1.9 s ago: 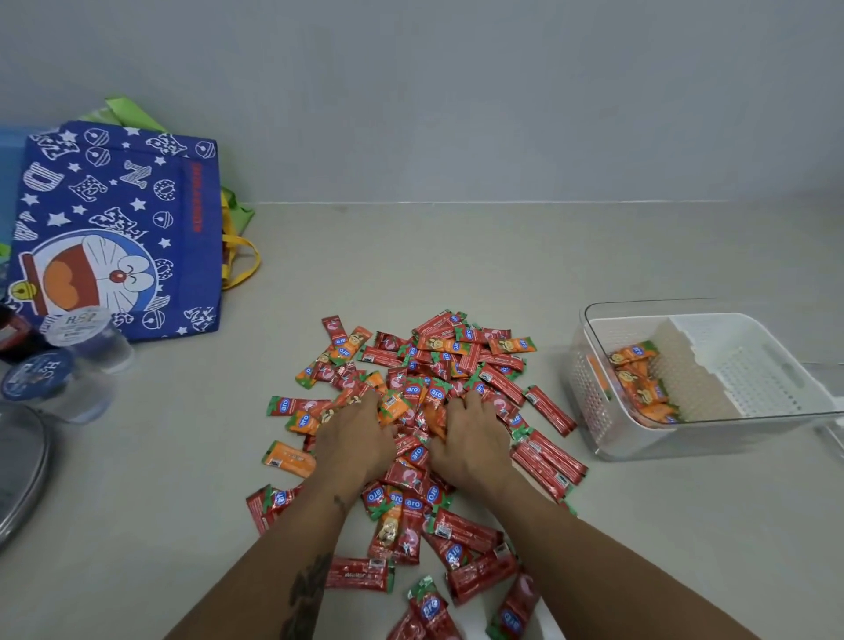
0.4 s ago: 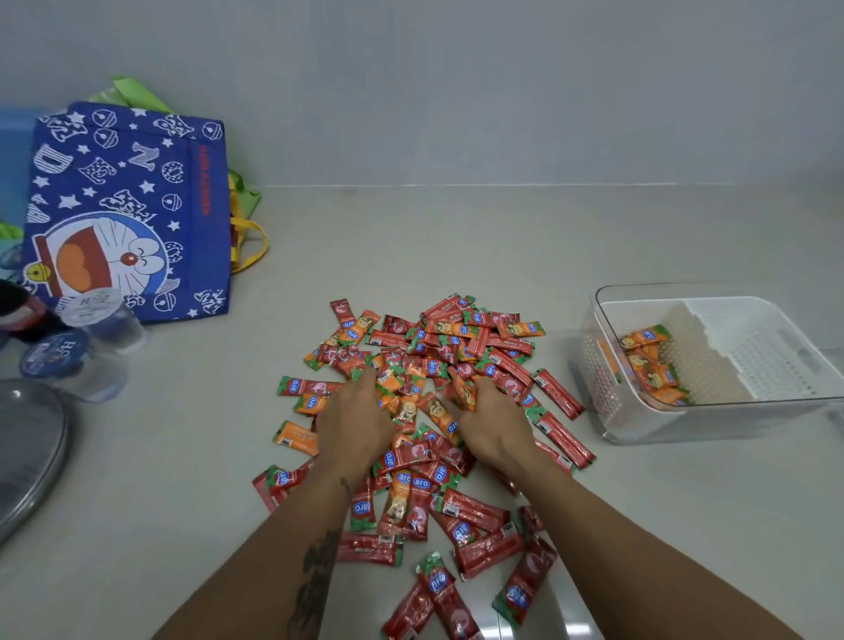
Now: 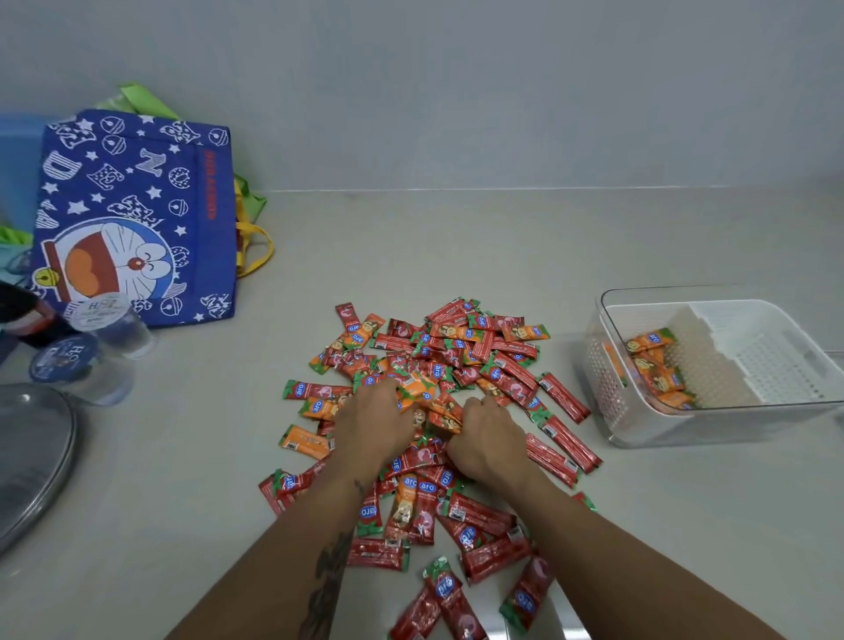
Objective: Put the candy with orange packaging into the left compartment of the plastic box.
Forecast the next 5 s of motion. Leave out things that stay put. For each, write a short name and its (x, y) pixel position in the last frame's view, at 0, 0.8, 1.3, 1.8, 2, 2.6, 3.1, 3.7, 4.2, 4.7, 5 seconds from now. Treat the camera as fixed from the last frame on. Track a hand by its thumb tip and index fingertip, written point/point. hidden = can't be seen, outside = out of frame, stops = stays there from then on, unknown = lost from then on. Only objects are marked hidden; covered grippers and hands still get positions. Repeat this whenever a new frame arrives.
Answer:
bunch of orange candy packets: (409, 388) (435, 361) (530, 340) (591, 339) (624, 318) (646, 335) stops
bunch of orange candy packets: (446, 417) (523, 373) (663, 300) (661, 366) (665, 377) stops
bunch of orange candy packets: hidden hidden hidden hidden hidden hidden hidden hidden hidden (330, 442) (343, 425)
bunch of orange candy packets: hidden hidden hidden hidden hidden hidden hidden (409, 518) (397, 496) (403, 452) (399, 437)
left hand: (415, 400)/(394, 397) (452, 375)/(437, 371) (562, 360)/(560, 366) (638, 359)/(643, 360) (684, 338)/(684, 340) (693, 323)/(676, 304) (543, 400)/(560, 397) (327, 506)/(342, 490) (339, 505)/(335, 478) (332, 448)/(333, 434) (367, 431)/(348, 425)
right hand: (455, 433)/(466, 415) (536, 389)/(528, 386) (706, 329)/(690, 324) (727, 372)/(709, 329) (734, 434)/(717, 409) (725, 452)/(724, 429) (668, 419)/(642, 386) (428, 505)/(400, 462) (390, 520)/(389, 472) (425, 455)/(419, 454) (391, 454)/(410, 433)

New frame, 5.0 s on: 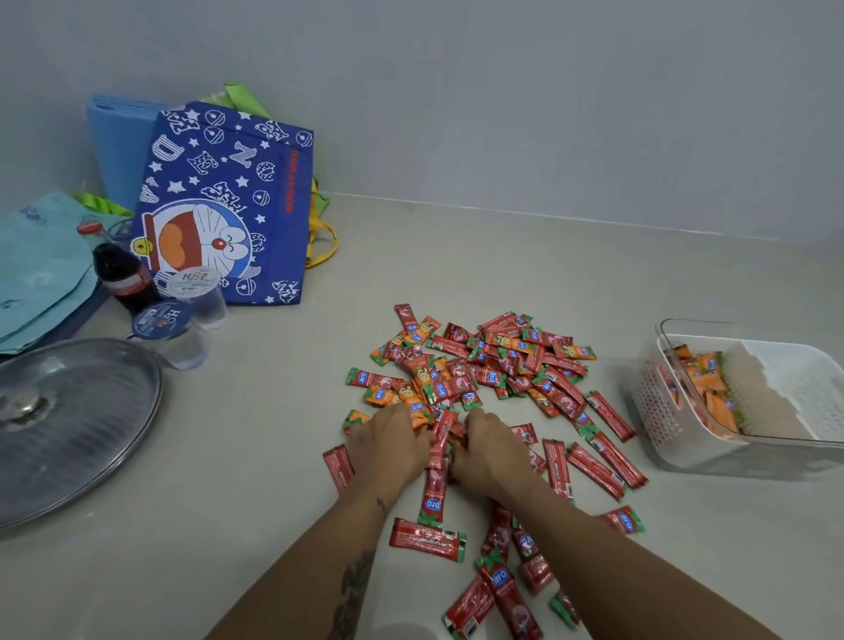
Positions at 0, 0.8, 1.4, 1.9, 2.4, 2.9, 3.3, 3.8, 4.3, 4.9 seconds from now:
bunch of orange candy packets: (406, 414) (378, 423) (371, 418) (398, 389) (392, 405) (385, 411) (385, 416) (432, 384) (572, 379) (649, 373)
bunch of orange candy packets: (459, 431) (412, 382) (428, 380) (436, 375) (432, 388) (440, 392) (443, 406) (511, 389) (736, 358) (736, 395)
left hand: (429, 422)/(409, 415) (380, 421)/(367, 405) (359, 420)/(363, 409) (390, 395)/(391, 361) (385, 412)/(382, 399) (380, 416)/(381, 397) (376, 420)/(381, 410) (422, 401)/(433, 379) (593, 407)/(597, 394) (698, 394)/(701, 400)
right hand: (450, 447)/(467, 430) (408, 397)/(419, 395) (428, 402)/(437, 416) (435, 380)/(439, 377) (428, 401)/(447, 385) (440, 408)/(449, 403) (445, 415)/(454, 401) (506, 409)/(501, 400) (745, 381)/(748, 375) (777, 443)/(757, 393)

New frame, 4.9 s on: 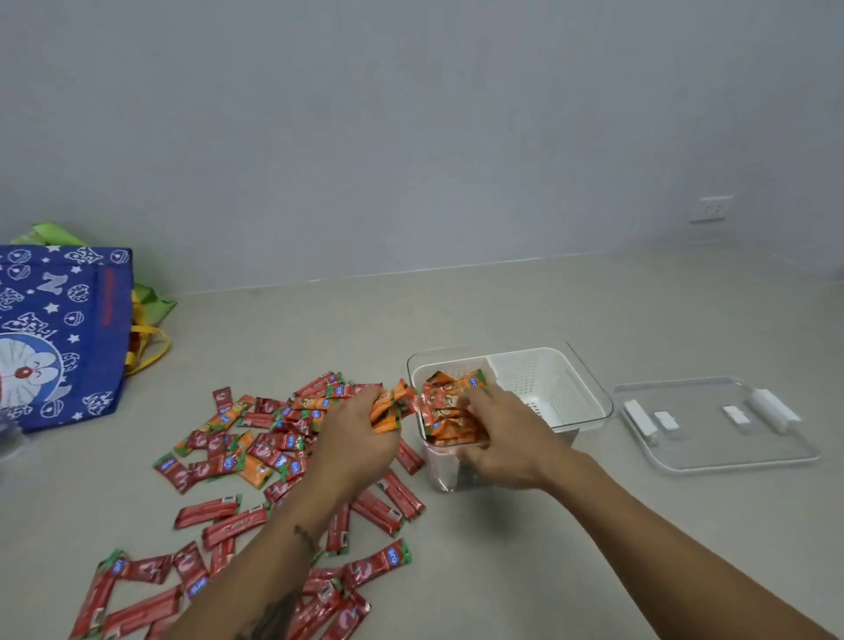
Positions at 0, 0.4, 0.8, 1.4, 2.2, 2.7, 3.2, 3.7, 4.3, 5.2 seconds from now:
bunch of orange candy packets: (389, 406) (450, 368) (460, 395) stops
bunch of orange candy packets: hidden hidden hidden hidden (238, 453) (247, 441) (192, 437) (218, 416) (272, 399) (311, 435)
bunch of orange candy packets: hidden hidden hidden hidden hidden (222, 411) (219, 420) (276, 364) (307, 400) (328, 411)
left hand: (390, 419)/(386, 425) (462, 375)/(458, 367) (423, 380)/(428, 364) (232, 467)/(247, 462) (233, 475)/(231, 473) (253, 439)/(227, 431) (183, 441)/(188, 437) (214, 423)/(207, 419) (277, 401)/(272, 392) (302, 443)/(313, 415)
right hand: (462, 447)/(460, 404) (479, 464)/(484, 458) (472, 454)/(473, 448) (305, 456)/(295, 440) (264, 463)/(269, 440) (261, 404)/(256, 405) (228, 417)/(223, 409) (288, 372)/(284, 373) (310, 414)/(311, 401) (336, 427)/(329, 425)

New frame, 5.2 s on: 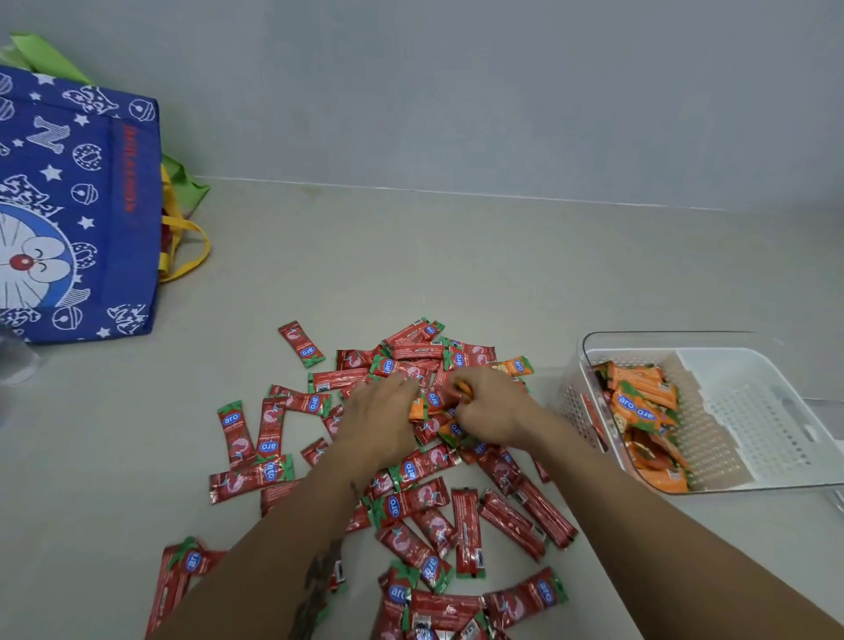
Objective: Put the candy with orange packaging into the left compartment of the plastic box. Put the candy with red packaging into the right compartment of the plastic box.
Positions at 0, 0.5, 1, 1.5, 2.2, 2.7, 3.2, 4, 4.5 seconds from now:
bunch of orange candy packets: (417, 408) (394, 390) (442, 419) (388, 421) (408, 427) (566, 428) (659, 360) (645, 418) (645, 418)
bunch of orange candy packets: (459, 391) (461, 370) (486, 364) (443, 411) (493, 420) (643, 395) (661, 431) stops
left hand: (407, 417)/(418, 381) (400, 392)/(395, 383) (446, 429)/(450, 393) (379, 441)/(378, 392) (414, 436)/(427, 400) (578, 445)/(586, 415) (681, 373)/(663, 341) (620, 413)/(628, 390) (391, 542)/(408, 512)
right hand: (463, 411)/(457, 408) (456, 381)/(461, 385) (476, 386)/(496, 369) (435, 418)/(459, 408) (487, 442)/(487, 422) (654, 428)/(673, 405) (700, 514)/(680, 463) (719, 509)/(701, 474) (557, 567)/(532, 517)

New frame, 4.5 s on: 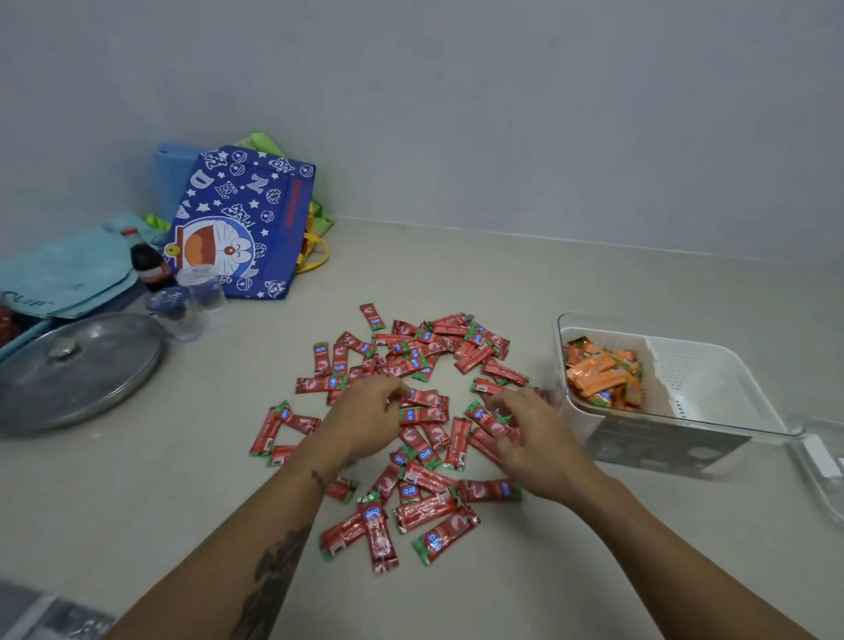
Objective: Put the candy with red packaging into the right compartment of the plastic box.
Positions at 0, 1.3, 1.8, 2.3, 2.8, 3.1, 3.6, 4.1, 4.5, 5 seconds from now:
bunch of red candy packets: hidden hidden hidden hidden hidden hidden (376, 417) (378, 415) (380, 410) (385, 397)
bunch of red candy packets: hidden hidden hidden hidden hidden hidden (406, 422) (408, 416) (418, 414) (447, 421)
left hand: (395, 399)/(410, 391) (387, 446)/(359, 404) (395, 437)/(381, 387) (405, 405)/(402, 366) (394, 398)/(395, 372) (397, 426)/(383, 393) (369, 439)/(371, 390) (375, 425)/(378, 400) (361, 417)/(376, 397) (359, 416)/(374, 388)
right hand: (496, 433)/(487, 404) (415, 468)/(413, 403) (417, 447)/(414, 393) (453, 362)/(456, 322) (428, 393)/(430, 353) (416, 455)/(424, 396) (391, 457)/(407, 386) (401, 427)/(407, 388) (416, 420)/(417, 403) (444, 412)/(441, 405)

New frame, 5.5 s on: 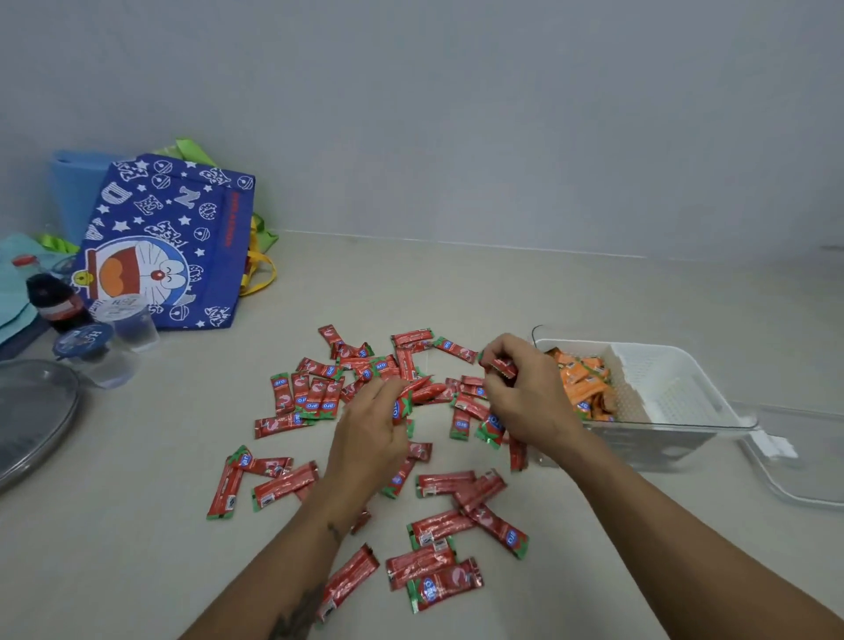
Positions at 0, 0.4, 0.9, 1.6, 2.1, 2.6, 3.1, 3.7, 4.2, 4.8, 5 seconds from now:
bunch of red candy packets: (411, 395) (570, 360) (646, 343) (660, 333) (649, 389) stops
bunch of red candy packets: (501, 389) (690, 347) (658, 375) (655, 409) stops
bunch of red candy packets: (347, 579) (347, 579) (347, 579) (347, 579) (347, 579) (347, 579) (341, 571) (394, 533) (355, 554) (330, 511) (302, 476)
bunch of red candy packets: (433, 548) (433, 548) (433, 548) (433, 548) (433, 548) (433, 548) (451, 518) (433, 508) (403, 534) (420, 547) (439, 485)
left hand: (394, 418)/(402, 379) (567, 379)/(582, 364) (668, 354)/(683, 355) (687, 344)/(688, 339) (670, 356)/(669, 344) (486, 415)/(500, 406) (437, 579)/(414, 520) (385, 539)/(385, 523) (371, 597)/(347, 546) (328, 543)/(321, 540) (317, 509)/(294, 496)
right hand: (491, 375)/(483, 367) (696, 333)/(699, 320) (675, 383)/(660, 373) (716, 447)/(697, 428) (713, 445)/(710, 435) (562, 464)/(539, 439) (488, 527)/(476, 486) (437, 504)/(432, 477) (407, 529)/(400, 492) (423, 557)/(427, 531) (441, 498)/(448, 490)

